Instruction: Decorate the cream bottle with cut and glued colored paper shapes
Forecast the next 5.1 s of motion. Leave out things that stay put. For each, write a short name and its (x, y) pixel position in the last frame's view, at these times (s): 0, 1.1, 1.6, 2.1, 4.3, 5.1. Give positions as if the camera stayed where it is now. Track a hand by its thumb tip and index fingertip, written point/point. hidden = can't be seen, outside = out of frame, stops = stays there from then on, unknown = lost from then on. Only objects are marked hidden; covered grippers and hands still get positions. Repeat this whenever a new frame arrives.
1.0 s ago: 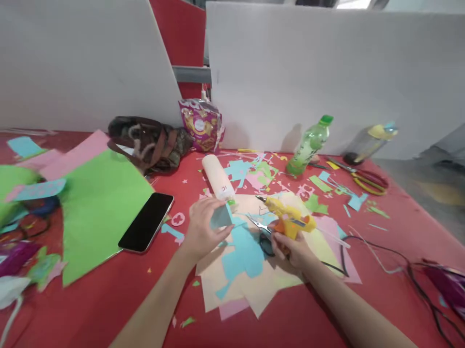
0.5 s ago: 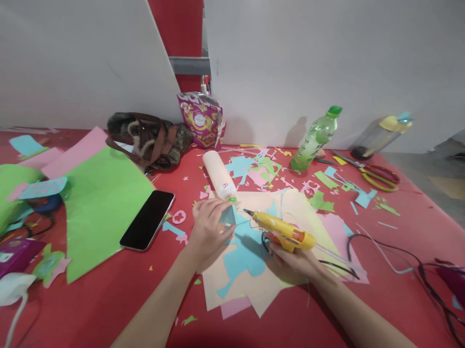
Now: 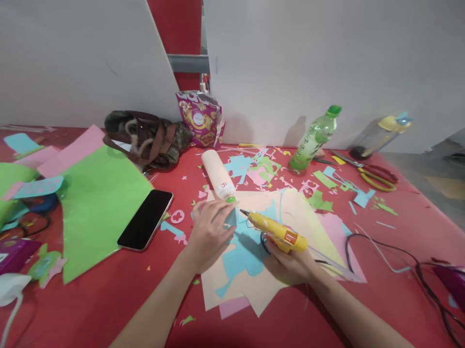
yellow hot glue gun: (280, 233) (279, 233) (279, 233) (279, 234) (288, 220) (290, 209)
light blue paper piece with folded tab: (230, 217) (232, 218) (232, 218) (232, 217) (223, 209) (225, 210)
left hand: (233, 221)/(235, 206) (232, 221)/(236, 205) (232, 222)/(237, 206) (232, 221)/(236, 205) (229, 216)/(223, 199) (230, 217)/(227, 200)
right hand: (267, 241)/(262, 238) (266, 242)/(266, 245) (267, 240)/(269, 248) (266, 241)/(265, 246) (273, 229)/(273, 220) (272, 219)/(271, 213)

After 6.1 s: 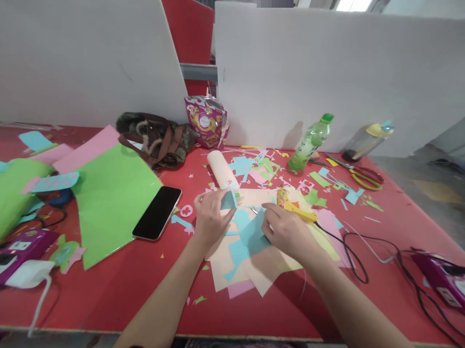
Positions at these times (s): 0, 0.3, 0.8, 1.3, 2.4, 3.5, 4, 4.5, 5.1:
light blue paper piece with folded tab: (228, 200) (226, 198) (225, 199) (225, 199) (228, 207) (234, 212) (243, 221) stops
light blue rounded paper piece: (254, 234) (245, 233) (234, 264) (245, 264) (250, 243) (268, 217) (260, 220) stops
left hand: (235, 207)/(230, 191) (232, 204)/(227, 189) (231, 204)/(225, 190) (231, 204)/(225, 189) (239, 210)/(232, 193) (245, 215)/(237, 197) (257, 228)/(250, 209) stops
right hand: (269, 218)/(263, 224) (241, 243)/(238, 245) (232, 271)/(219, 256) (234, 264)/(224, 244) (251, 254)/(241, 227) (274, 230)/(272, 213) (261, 232)/(263, 217) (260, 232)/(261, 216) (258, 232)/(259, 213)

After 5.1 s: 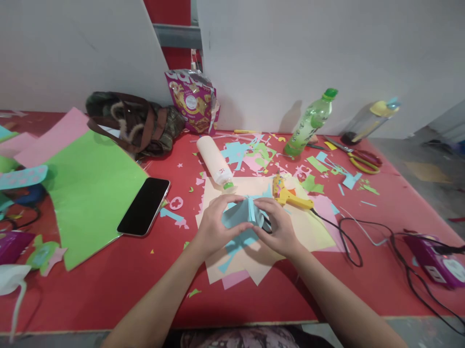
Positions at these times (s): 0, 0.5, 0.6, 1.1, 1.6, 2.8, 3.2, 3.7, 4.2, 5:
light blue paper piece with folded tab: (235, 214) (236, 214) (236, 215) (240, 217) (242, 219) (243, 222) (242, 221) (241, 220) (244, 225) (242, 237)
light blue rounded paper piece: (254, 213) (255, 213) (254, 214) (255, 214) (257, 217) (258, 218) (257, 216) (254, 214) (253, 224) (246, 235)
left hand: (252, 223)/(243, 201) (253, 222)/(244, 200) (253, 221)/(244, 200) (257, 226)/(248, 204) (258, 230)/(252, 207) (259, 229)/(255, 212) (259, 228)/(253, 211) (257, 225)/(249, 210) (250, 216)/(245, 210) (242, 210)/(237, 208)
right hand: (253, 224)/(254, 205) (252, 223)/(252, 205) (252, 223)/(253, 205) (259, 226)/(259, 207) (259, 227)/(259, 209) (262, 226)/(258, 221) (262, 226)/(258, 225) (263, 223)/(259, 226) (266, 221)/(263, 225) (264, 224)/(259, 229)

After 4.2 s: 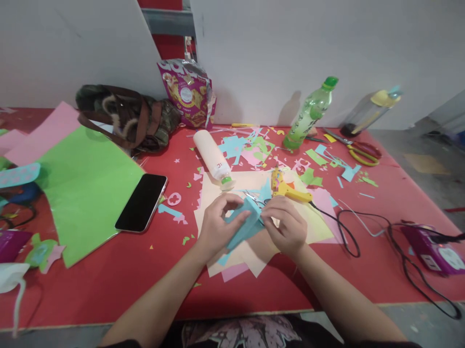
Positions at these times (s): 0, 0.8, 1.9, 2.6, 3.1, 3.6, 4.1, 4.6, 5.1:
light blue paper piece with folded tab: (243, 218) (241, 231) (252, 225) (248, 243) (253, 248) stops
light blue rounded paper piece: (251, 217) (244, 229) (255, 225) hidden hidden hidden hidden hidden hidden
left hand: (249, 210)/(244, 204) (240, 204)/(235, 202) (248, 214)/(247, 210) (253, 219)/(252, 216) (254, 219)/(253, 220) (256, 222)/(255, 219) (253, 219)/(253, 218) (252, 219)/(244, 217) (253, 221)/(250, 221)
right hand: (265, 214)/(262, 218) (263, 217)/(258, 222) (267, 211)/(267, 214) (256, 222)/(255, 218) (256, 220)/(261, 221) (256, 220)/(259, 219) (258, 218)/(265, 217) (259, 219)/(269, 214) (256, 222)/(262, 221)

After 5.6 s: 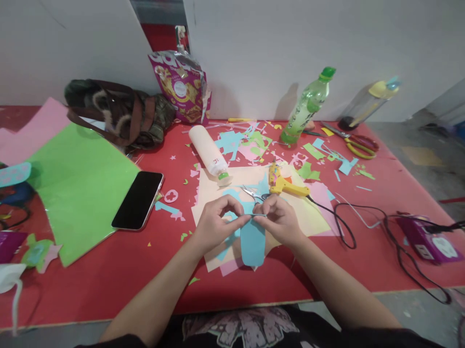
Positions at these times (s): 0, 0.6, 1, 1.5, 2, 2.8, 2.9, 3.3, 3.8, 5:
black-handled scissors: (255, 198) (255, 198) (255, 198) (255, 198) (255, 198) (255, 198) (255, 198) (255, 198) (255, 198) (274, 193)
light blue paper piece with folded tab: (252, 242) (249, 209) (250, 201) (258, 180) (238, 192) (237, 203) (240, 201) (242, 201) (244, 199) (240, 195)
light blue rounded paper piece: hidden (253, 206) (253, 201) (248, 211) (244, 219) (240, 208) (242, 208) (244, 212) (248, 221) (242, 239)
left hand: (248, 216)/(240, 215) (242, 209)/(239, 209) (243, 211)/(247, 218) (247, 209)/(236, 197) (234, 197)/(232, 193) (237, 206)/(240, 203) (236, 203)/(239, 202) (235, 203)/(233, 201) (234, 198)/(242, 203) (229, 204)/(243, 200)
right hand: (255, 217)/(266, 215) (257, 206)/(263, 205) (263, 202)/(259, 207) (270, 201)/(268, 205) (250, 212)/(244, 213) (258, 205)/(253, 208) (256, 205)/(253, 204) (255, 203)/(254, 201) (254, 203)/(256, 196) (281, 199)/(273, 194)

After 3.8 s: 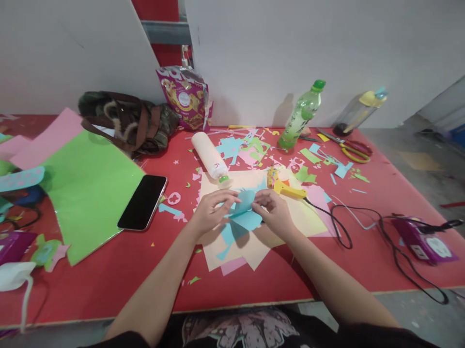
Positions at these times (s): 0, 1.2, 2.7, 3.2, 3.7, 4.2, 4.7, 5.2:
black-handled scissors: (260, 208) (271, 193) (245, 211) (243, 212) (246, 215) (247, 213) (244, 214) (248, 213)
light blue paper piece with folded tab: (243, 200) (239, 197) (240, 192) stops
light blue rounded paper piece: (247, 220) (242, 239) (241, 244) (241, 244) (242, 246) stops
left hand: (234, 199)/(241, 204) (229, 205)/(243, 201) (226, 219)/(243, 210) (230, 227)/(242, 214) (231, 216)/(243, 213) (235, 226)/(239, 209) stops
right hand: (253, 204)/(255, 198) (278, 200)/(270, 195) (257, 215)/(248, 210) (252, 214)/(244, 211) (242, 217)/(245, 212) (244, 209)/(242, 213) (244, 207)/(242, 216) (248, 207)/(249, 217)

